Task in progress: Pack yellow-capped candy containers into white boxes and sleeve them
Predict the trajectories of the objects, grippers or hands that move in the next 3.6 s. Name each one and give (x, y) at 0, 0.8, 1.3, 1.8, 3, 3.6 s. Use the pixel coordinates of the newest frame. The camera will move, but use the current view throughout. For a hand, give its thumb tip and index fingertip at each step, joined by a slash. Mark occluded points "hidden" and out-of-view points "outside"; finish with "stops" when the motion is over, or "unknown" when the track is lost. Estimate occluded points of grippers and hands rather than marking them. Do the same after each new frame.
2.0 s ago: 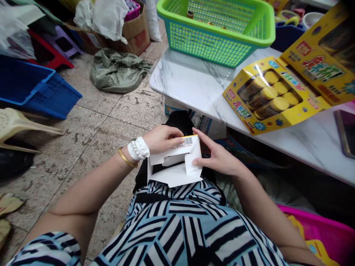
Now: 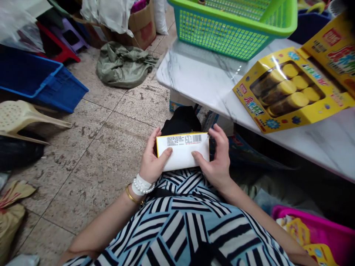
white and yellow window box: (183, 151) (180, 150) (182, 150) (185, 149) (180, 153) (160, 133)
left hand: (173, 149)/(159, 128) (165, 138)/(165, 130) (168, 141)/(166, 130) (172, 157)/(155, 131) (164, 131)/(167, 122) (139, 129)/(141, 123)
right hand: (195, 152)/(207, 129) (184, 171)/(178, 160) (180, 168)/(177, 152) (208, 153)/(222, 129) (192, 134)/(187, 120) (186, 126)/(184, 115)

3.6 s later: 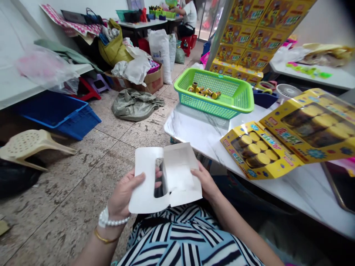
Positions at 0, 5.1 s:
white and yellow window box: (166, 176) (144, 163)
left hand: (153, 176)/(153, 168) (118, 156)/(134, 146)
right hand: (187, 170)/(185, 158) (140, 137)/(134, 134)

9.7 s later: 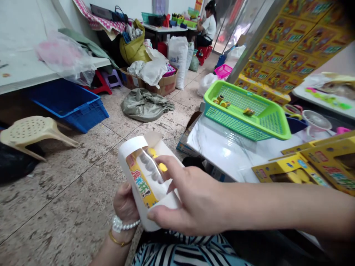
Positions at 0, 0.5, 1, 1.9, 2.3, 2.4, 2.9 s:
white and yellow window box: (151, 180) (149, 179) (147, 178) (157, 168) (156, 175) (157, 177) (140, 197)
yellow-capped candy container: (149, 154) (145, 151) (142, 148) (154, 136) (152, 144) (153, 148) (133, 155)
yellow-capped candy container: (154, 163) (150, 159) (146, 156) (157, 144) (156, 152) (156, 157) (138, 166)
yellow-capped candy container: (161, 171) (156, 168) (151, 165) (162, 153) (159, 162) (160, 167) (143, 177)
yellow-capped candy container: hidden hidden hidden (168, 168) (165, 178) (166, 182) (154, 198)
right hand: (153, 212)/(155, 164) (212, 89)/(206, 93) (214, 98)/(220, 98) (212, 90)/(211, 91) (215, 100)/(216, 99) (218, 104)/(220, 103) (182, 134)/(176, 120)

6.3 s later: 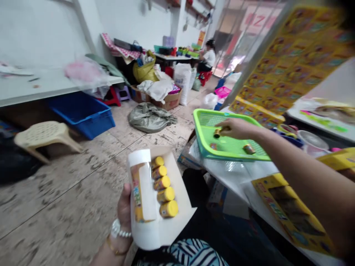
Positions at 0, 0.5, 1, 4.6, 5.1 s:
white and yellow window box: (158, 197) (151, 205) (164, 200) (164, 196) (169, 196)
yellow-capped candy container: (157, 163) (151, 174) (162, 172) (163, 159) (171, 156)
yellow-capped candy container: (160, 173) (153, 184) (165, 181) (166, 170) (174, 167)
yellow-capped candy container: (163, 183) (156, 196) (167, 193) (169, 181) (177, 179)
yellow-capped candy container: (166, 195) (159, 209) (171, 206) (175, 193) (182, 190)
yellow-capped candy container: (169, 209) (162, 224) (174, 222) (179, 205) (185, 205)
yellow-capped candy container: hidden (224, 118) (194, 182) (171, 216) (177, 213)
yellow-capped candy container: hidden hidden (203, 193) (166, 200) (173, 198)
yellow-capped candy container: (217, 134) (217, 134) (217, 134) (186, 144) (163, 183)
left hand: (128, 184)/(155, 167) (121, 194)/(150, 178) (134, 189)/(158, 174) (134, 187)/(157, 170) (139, 187)/(164, 175)
right hand: (221, 135)/(214, 131) (211, 125)/(214, 123) (187, 189)/(189, 178) (192, 148)/(190, 135) (226, 125)/(229, 125)

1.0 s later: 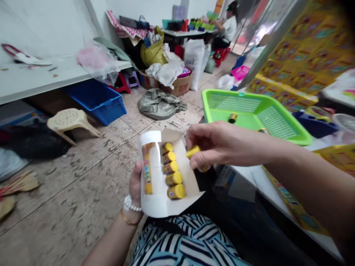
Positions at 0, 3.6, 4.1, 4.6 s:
yellow-capped candy container: (166, 149) (166, 135) (174, 133) (171, 141)
yellow-capped candy container: (169, 157) (169, 146) (177, 143) (174, 151)
yellow-capped candy container: (170, 168) (172, 156) (180, 154) (177, 162)
yellow-capped candy container: (174, 179) (178, 167) (184, 165) (182, 174)
yellow-capped candy container: (176, 192) (181, 178) (187, 177) (185, 188)
yellow-capped candy container: (195, 154) (172, 186) (178, 184) (175, 194)
yellow-capped candy container: (204, 166) (168, 172) (175, 171) (171, 179)
yellow-capped candy container: (233, 118) (194, 122) (175, 158) (169, 167)
yellow-capped candy container: (263, 132) (263, 132) (263, 132) (235, 111)
left hand: (139, 162)/(162, 151) (138, 159)/(161, 146) (143, 158)/(166, 150) (141, 163)/(164, 160)
right hand: (188, 161)/(190, 152) (196, 123)/(194, 109) (239, 101)/(242, 102) (228, 106)/(230, 105)

